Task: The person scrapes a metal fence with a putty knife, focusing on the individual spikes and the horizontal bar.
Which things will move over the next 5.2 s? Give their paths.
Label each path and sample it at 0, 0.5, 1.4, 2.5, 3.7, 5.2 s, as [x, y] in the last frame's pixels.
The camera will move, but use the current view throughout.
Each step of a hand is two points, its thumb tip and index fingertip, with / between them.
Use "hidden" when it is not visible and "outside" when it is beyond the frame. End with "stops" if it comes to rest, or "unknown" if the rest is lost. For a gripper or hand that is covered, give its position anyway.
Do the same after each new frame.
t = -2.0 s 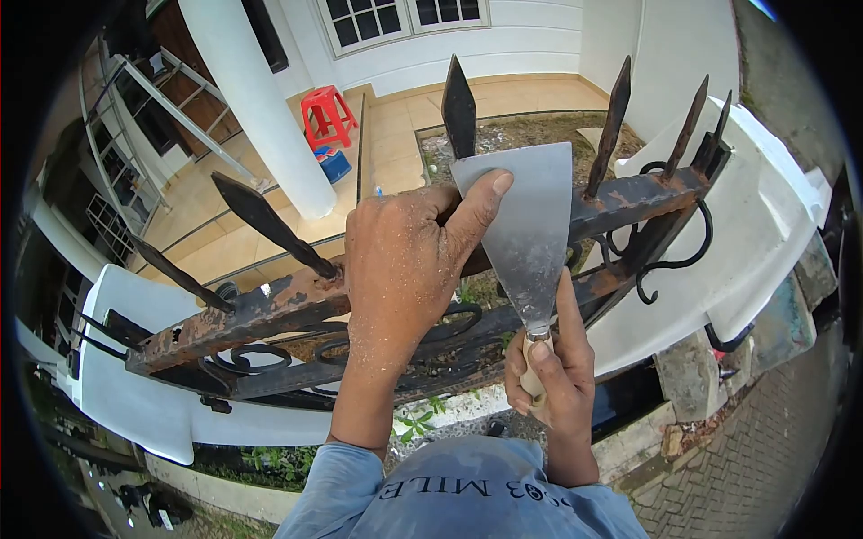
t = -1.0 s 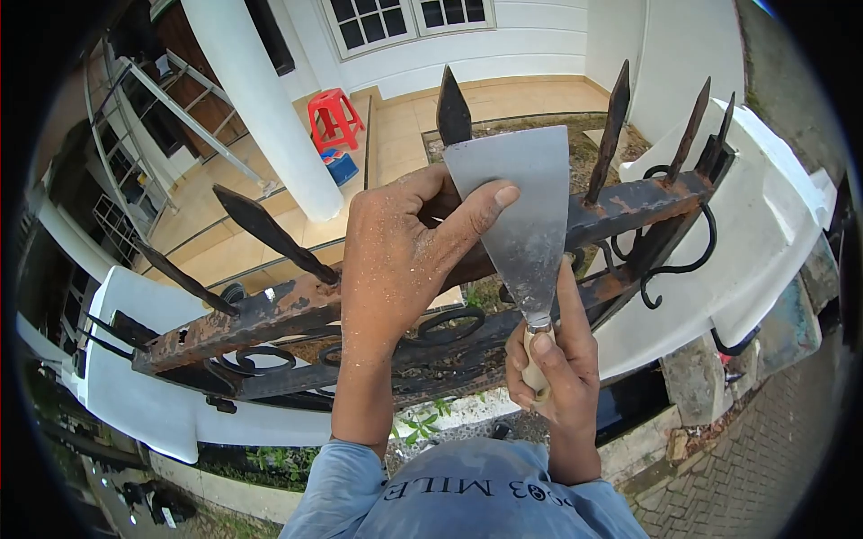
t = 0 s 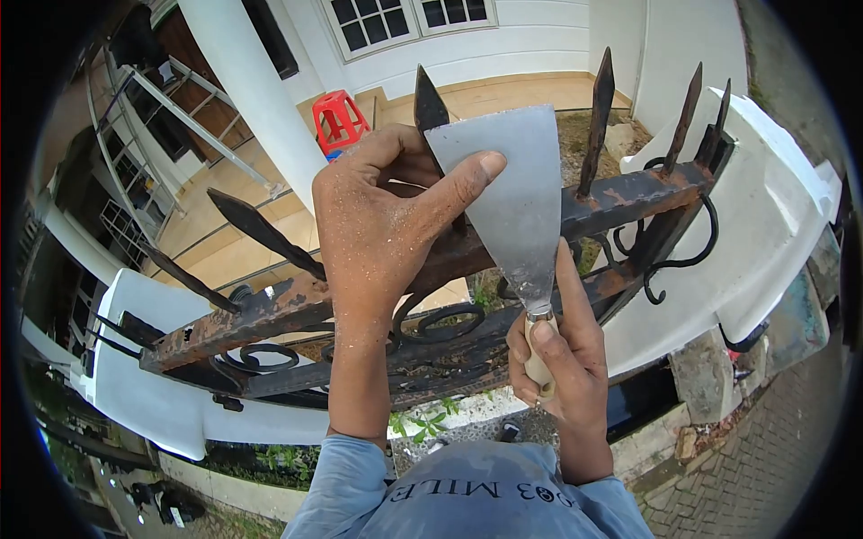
metal putty knife with wooden handle: [518, 226] [518, 212] [513, 220] [508, 186] [514, 185] [512, 199]
left hand: [495, 168]/[445, 163] [490, 151]/[441, 172] [475, 132]/[430, 193] [468, 100]/[419, 188] [478, 85]/[433, 178] [505, 207]/[440, 160]
right hand: [538, 323]/[550, 245] [539, 311]/[549, 228] [528, 315]/[543, 233] [529, 296]/[542, 213] [533, 294]/[545, 210] [531, 307]/[545, 221]

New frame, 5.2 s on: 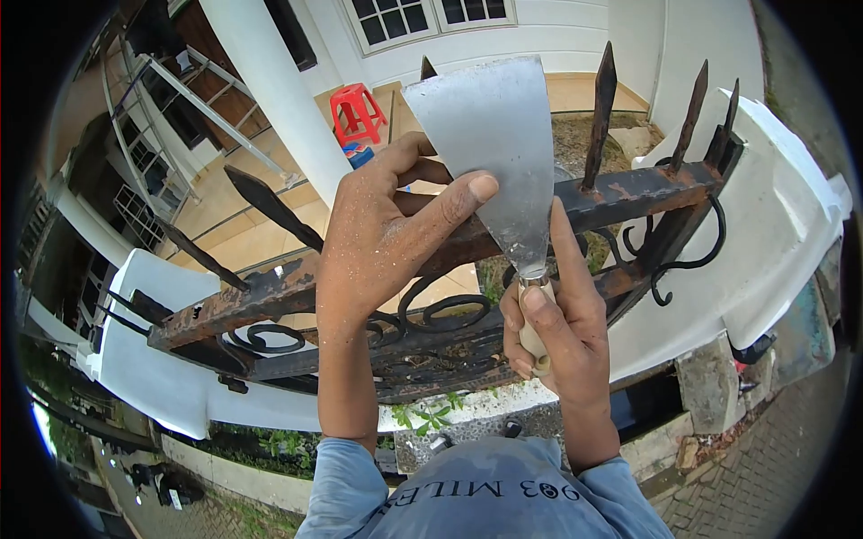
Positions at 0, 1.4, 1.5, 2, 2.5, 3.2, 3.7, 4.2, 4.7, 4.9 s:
metal putty knife with wooden handle: [514, 186] [523, 232] [525, 231] [528, 224] [519, 226] [520, 218] [516, 207] [516, 205] [521, 227] [518, 233]
left hand: [504, 191]/[447, 148] [495, 190]/[451, 132] [491, 195]/[449, 129] [503, 188]/[451, 130] [492, 171]/[458, 142] [500, 175]/[442, 122] [488, 159]/[448, 153] [489, 156]/[451, 163] [490, 164]/[456, 161] [493, 169]/[454, 156]
right hand: [530, 292]/[548, 210] [516, 385]/[488, 328] [510, 381]/[501, 326] [525, 353]/[557, 297] [530, 348]/[536, 275] [518, 341]/[542, 267] [515, 341]/[536, 271] [511, 328]/[546, 255] [583, 343]/[491, 289] [552, 330]/[488, 315]

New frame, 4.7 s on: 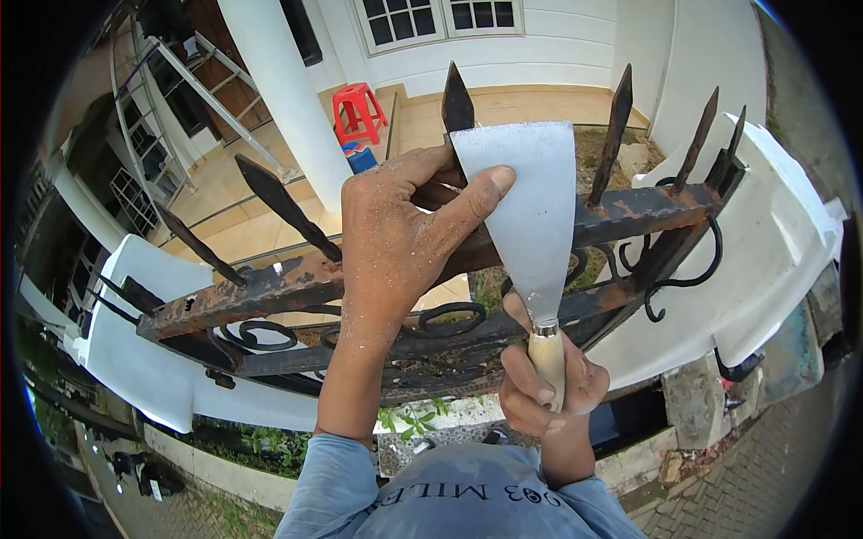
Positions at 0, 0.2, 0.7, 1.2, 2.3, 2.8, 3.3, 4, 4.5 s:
metal putty knife with wooden handle: [531, 240] [527, 245] [529, 214] [529, 217] [538, 227] [534, 223] [531, 229] [604, 251] [630, 293]
left hand: [506, 175]/[468, 169] [508, 181]/[467, 164] [499, 157]/[463, 163] [505, 155]/[466, 176] [507, 132]/[452, 191] [504, 126]/[446, 207] [516, 158]/[462, 200] [441, 95]/[425, 78] [483, 103]/[468, 120]
right hand: [584, 356]/[496, 300] [554, 342]/[492, 325] [521, 359]/[529, 340] [521, 359]/[529, 336] [528, 365]/[533, 340] [521, 367]/[525, 336] [514, 372]/[515, 340] [575, 351]/[591, 324] [615, 368]/[603, 348]

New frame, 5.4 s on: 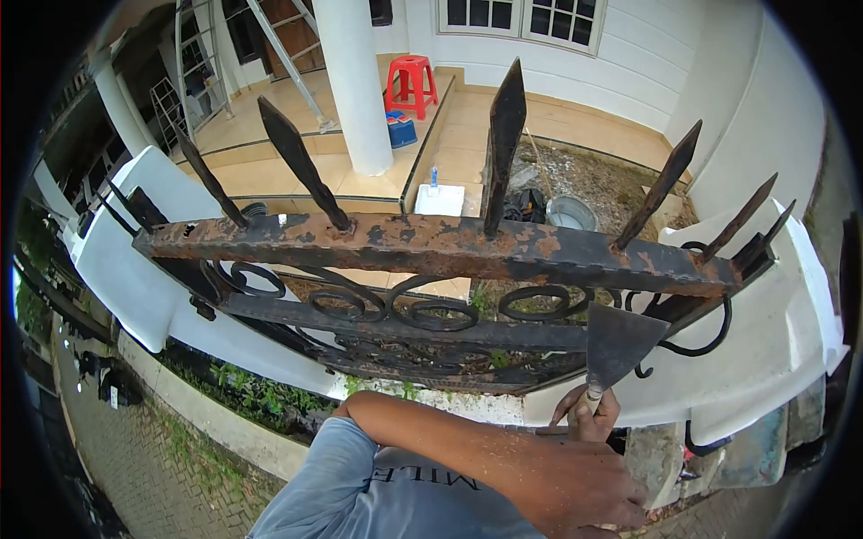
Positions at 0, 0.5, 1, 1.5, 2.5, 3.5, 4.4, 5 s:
metal putty knife with wooden handle: [615, 353] [611, 350] [573, 363] [577, 354] [646, 154] [643, 157] [622, 185] [615, 177]
left hand: outside/[619, 537] outside outside outside [257, 128]/[282, 74] [272, 116]/[309, 155] [285, 119]/[312, 160] [257, 124]/[312, 156]
right hand: [585, 403]/[577, 400] [577, 411]/[574, 387] [526, 429]/[530, 401] [527, 424]/[549, 394] [697, 268]/[718, 208] [734, 262]/[737, 190] [698, 283]/[699, 216] [655, 271]/[664, 214]

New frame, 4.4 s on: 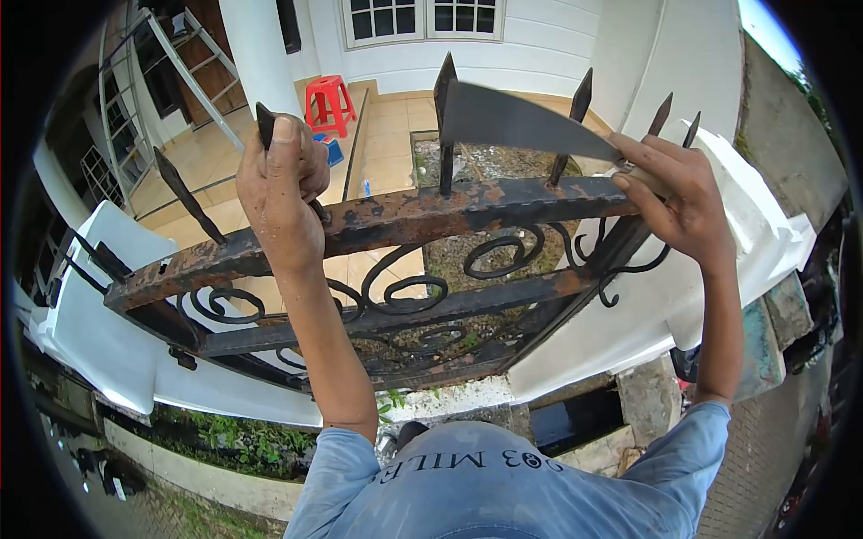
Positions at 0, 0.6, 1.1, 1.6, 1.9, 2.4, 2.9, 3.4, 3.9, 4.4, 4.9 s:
metal putty knife with wooden handle: [539, 128] [532, 123] [485, 168] [472, 179] [487, 145] [465, 191] [494, 141] [470, 165] [453, 168] [450, 135] [445, 171]
left hand: [278, 116]/[298, 151] [253, 123]/[297, 148] [246, 127]/[297, 149] [232, 132]/[296, 148] [231, 130]/[296, 146] [301, 156]/[296, 157] [345, 260]/[298, 224] [340, 259]/[297, 229] [337, 262]/[300, 221] [337, 264]/[302, 217] [331, 255]/[302, 224]
right hand: [622, 184]/[604, 133] [584, 186]/[575, 137] [564, 221]/[543, 170] [560, 212]/[540, 162] [564, 208]/[539, 160] [553, 232]/[525, 185] [556, 223]/[534, 161] [529, 248]/[502, 192] [507, 254]/[481, 187] [495, 232]/[471, 160] [504, 249]/[478, 190]

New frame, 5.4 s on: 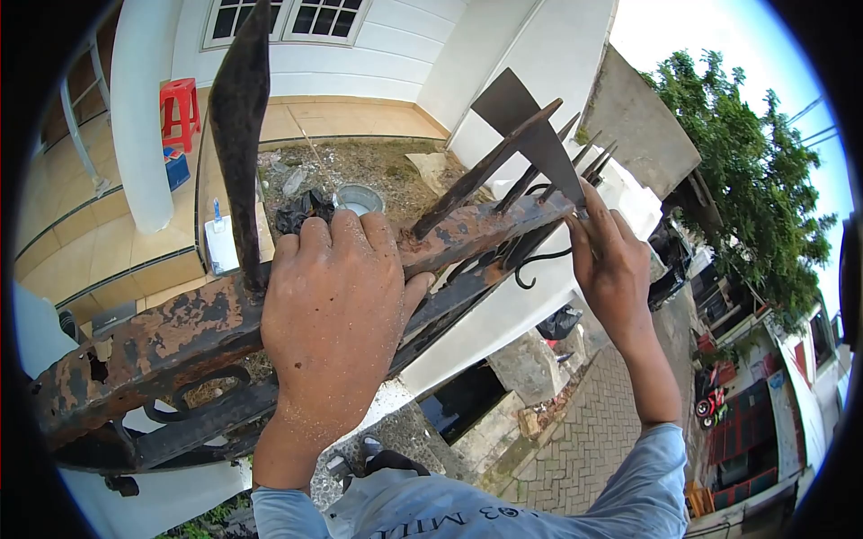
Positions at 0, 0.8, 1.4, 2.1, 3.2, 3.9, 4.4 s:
metal putty knife with wooden handle: [542, 146] [511, 165] [498, 185] [522, 148] [516, 160] [536, 141] [531, 146]
left hand: [407, 279]/[358, 246] [409, 282]/[363, 248] [408, 281]/[364, 240] [402, 283]/[360, 242] [380, 273]/[358, 242] [401, 282]/[361, 240] [399, 279]/[360, 241]
right hand: [561, 230]/[568, 182] [550, 242]/[552, 191] [547, 253]/[543, 205] [562, 232]/[568, 182] [573, 232]/[571, 178] [583, 218]/[582, 166] [579, 216]/[577, 167]

